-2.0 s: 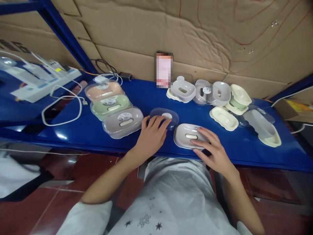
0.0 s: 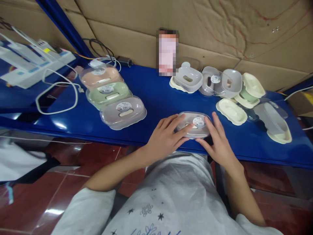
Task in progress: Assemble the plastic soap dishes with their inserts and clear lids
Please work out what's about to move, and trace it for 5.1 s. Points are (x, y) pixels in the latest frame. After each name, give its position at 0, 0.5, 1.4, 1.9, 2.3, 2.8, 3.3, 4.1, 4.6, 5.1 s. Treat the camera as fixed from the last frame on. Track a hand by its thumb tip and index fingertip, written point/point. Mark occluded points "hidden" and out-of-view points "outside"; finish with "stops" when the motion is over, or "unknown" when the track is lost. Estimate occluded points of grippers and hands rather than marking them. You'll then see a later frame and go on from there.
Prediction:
gray slotted soap dish insert: (193, 127) (157, 91) (146, 79) stops
clear lid with sticker: (194, 123) (157, 87) (146, 75) stops
gray slotted soap dish insert: (188, 78) (188, 78) (175, 116) (175, 114) (189, 117) (181, 124) (180, 124) (181, 128) (181, 123) (163, 93)
cream soap dish base: (176, 85) (176, 85) (176, 85) (176, 85) (189, 119) (180, 127) (178, 128) hidden hidden hidden
clear lid with sticker: (214, 80) (214, 80) (214, 80) (214, 80) (214, 80) (214, 80) (211, 82) (181, 124) (181, 119) (163, 89)
left hand: (187, 138)/(192, 125) (159, 126)/(161, 115) (172, 133)/(177, 125) (171, 127)/(175, 125) (182, 125)/(187, 123) (174, 136)/(178, 132) (174, 136)/(177, 132) (175, 139)/(179, 115) (174, 137)/(178, 115) (173, 133)/(178, 122)
right hand: (198, 139)/(204, 118) (167, 97)/(161, 84) (186, 111)/(178, 103) (207, 121)/(204, 104) (197, 133)/(193, 122) (210, 102)/(210, 90) (209, 95)/(217, 81) (192, 141)/(188, 124) (192, 134)/(187, 118) (179, 81)/(176, 73)

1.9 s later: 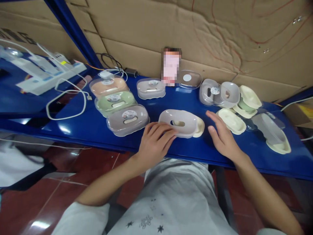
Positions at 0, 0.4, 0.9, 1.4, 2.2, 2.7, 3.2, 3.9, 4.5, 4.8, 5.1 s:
gray slotted soap dish insert: (178, 123) (191, 125) (183, 132) (182, 132) (183, 136) (183, 131) (166, 102) stops
cream soap dish base: (198, 127) (190, 128) (182, 135) (181, 136) hidden hidden hidden hidden hidden hidden hidden
clear lid with sticker: (214, 92) (214, 92) (214, 92) (211, 93) (183, 132) (183, 127) (166, 98) stops
gray slotted soap dish insert: (209, 93) (209, 93) (209, 93) (209, 93) (209, 93) (209, 93) (209, 93) (210, 85) (208, 93) (205, 87) (195, 128)
left hand: (174, 135)/(178, 133) (184, 133)/(189, 131) (176, 144)/(180, 140) (176, 143)/(179, 140) (177, 146)/(181, 124) (176, 144)/(180, 124) (175, 140)/(180, 131) (177, 145)/(181, 138) (177, 146)/(180, 139) (177, 146)/(181, 139) (177, 146)/(187, 136)
right hand: (208, 129)/(205, 113) (198, 142)/(194, 130) (210, 111)/(210, 101) (210, 104)/(216, 92) (194, 149)/(190, 133) (194, 142)/(189, 126) (182, 92)/(179, 84) (193, 94)/(192, 91) (206, 98)/(206, 95) (217, 90)/(214, 92) (208, 112)/(201, 117)

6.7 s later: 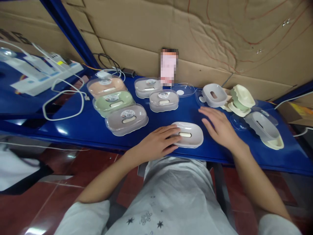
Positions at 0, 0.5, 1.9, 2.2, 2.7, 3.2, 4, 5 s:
gray slotted soap dish insert: (148, 88) (148, 88) (148, 88) (148, 88) (148, 88) (148, 88) (144, 85) (138, 79)
clear lid with sticker: (148, 84) (148, 84) (148, 84) (148, 84) (148, 84) (148, 84) (144, 81) (138, 76)
gray slotted soap dish insert: (164, 102) (164, 102) (164, 102) (164, 102) (164, 102) (164, 102) (150, 100) (144, 93)
clear lid with sticker: (164, 98) (164, 98) (164, 98) (164, 98) (164, 98) (164, 98) (150, 96) (144, 89)
gray slotted soap dish insert: (186, 134) (185, 134) (180, 129) (180, 128) (179, 129) (178, 125) (165, 115) (158, 109)
clear lid with sticker: (183, 90) (187, 83) (181, 125) (180, 124) (180, 124) (177, 122) (165, 111) (157, 105)
left hand: (177, 147)/(182, 139) (177, 147)/(182, 139) (175, 139)/(177, 120) (174, 138)/(175, 118) (174, 138)/(175, 118) (172, 135)/(177, 126) (163, 126)/(165, 116) (160, 125)/(164, 112)
right hand: (202, 122)/(196, 111) (191, 85)/(189, 88) (181, 132)/(177, 113) (182, 126)/(176, 113) (183, 124)/(176, 114) (180, 106)/(175, 99) (146, 87)/(147, 79) (203, 108)/(204, 95)

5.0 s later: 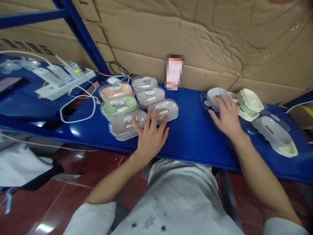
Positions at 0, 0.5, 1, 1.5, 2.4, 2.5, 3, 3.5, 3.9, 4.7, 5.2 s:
gray slotted soap dish insert: (219, 99) (199, 110) (190, 133) (188, 133) (191, 137) (192, 136) (190, 137) (190, 138) (190, 138) (188, 137) (192, 138)
cream soap dish base: (252, 100) (252, 100) (252, 100) (248, 101) (191, 139) (192, 139) (189, 140) (189, 141) (190, 140) hidden hidden
clear lid with sticker: (206, 102) (206, 102) (206, 102) (206, 102) (206, 102) (206, 102) (206, 102) (198, 117) (192, 116) (188, 134) (192, 135)
left hand: (166, 128)/(169, 115) (179, 142)/(187, 128) (180, 146)/(186, 140) (178, 142)/(185, 139) (179, 145)/(185, 140) (179, 144)/(184, 139) (181, 148)/(183, 142) (179, 148)/(182, 143) (180, 148)/(183, 143) (181, 148)/(188, 130) (181, 149)/(190, 132)
right hand: (208, 112)/(209, 99) (205, 125)/(200, 118) (243, 118)/(243, 110) (256, 107)/(257, 98) (195, 156)/(193, 142) (195, 155)/(192, 142) (205, 121)/(206, 107) (212, 111)/(210, 109) (199, 126)/(196, 115) (194, 150)/(190, 130) (198, 151)/(197, 131)

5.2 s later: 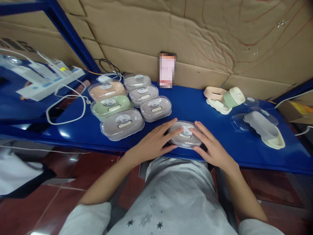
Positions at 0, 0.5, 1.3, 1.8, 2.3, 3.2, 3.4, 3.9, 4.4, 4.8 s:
gray slotted soap dish insert: (186, 136) (184, 138) (100, 81) (104, 85) stops
clear lid with sticker: (186, 132) (185, 134) (98, 75) (103, 80) stops
gray slotted soap dish insert: (261, 125) (261, 125) (261, 125) (261, 125) (261, 125) (239, 123) (220, 120) (209, 115) (209, 115) (205, 119)
cream soap dish base: (274, 140) (274, 140) (274, 140) (274, 140) (274, 140) (274, 140) (274, 140) (256, 137) (199, 144) (187, 144)
clear lid with sticker: (241, 123) (241, 123) (241, 123) (241, 123) (241, 123) (214, 124) (198, 128) (177, 118) stops
left hand: (175, 146)/(184, 129) (176, 149)/(182, 132) (103, 92)/(84, 70) (106, 93)/(93, 76) unknown
right hand: (193, 148)/(191, 128) (191, 153)/(191, 131) (194, 143)/(191, 129) (194, 142)/(189, 134) (223, 132)/(226, 122) (237, 132)/(236, 127) (223, 133)/(221, 123) (250, 147)/(251, 142) (215, 157)/(207, 149) (210, 131)/(208, 125)

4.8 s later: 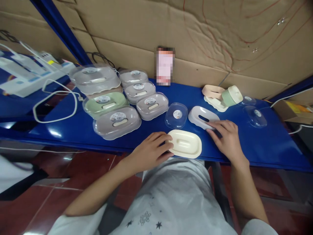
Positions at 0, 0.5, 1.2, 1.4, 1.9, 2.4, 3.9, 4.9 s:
gray slotted soap dish insert: (203, 118) (186, 141) (182, 148) (181, 148) (181, 142) (179, 145) (137, 77) (137, 77)
cream soap dish base: (184, 144) (185, 145) (182, 151) (180, 151) (180, 146) hidden hidden hidden
clear lid with sticker: (177, 116) (177, 116) (177, 116) (172, 118) (196, 131) (179, 141) (136, 72) (136, 72)
peach slotted soap dish insert: (214, 91) (214, 91) (214, 91) (214, 91) (214, 91) (214, 91) (214, 91) (209, 109)
cream soap dish base: (216, 103) (216, 103) (216, 103) (216, 103) (216, 103) (216, 103) (216, 103) (201, 121)
left hand: (172, 153)/(172, 148) (173, 154)/(179, 141) (169, 160)/(172, 152) (171, 161)/(171, 152) (173, 156)/(174, 130) (174, 157)/(177, 132) (172, 155)/(175, 145) (171, 153)/(177, 140)
right hand: (208, 130)/(206, 124) (194, 159)/(188, 152) (201, 131)/(187, 121) (189, 127)/(180, 116) (203, 146)/(202, 131) (187, 158)/(187, 144) (203, 107)/(208, 96) (210, 117)/(207, 108)

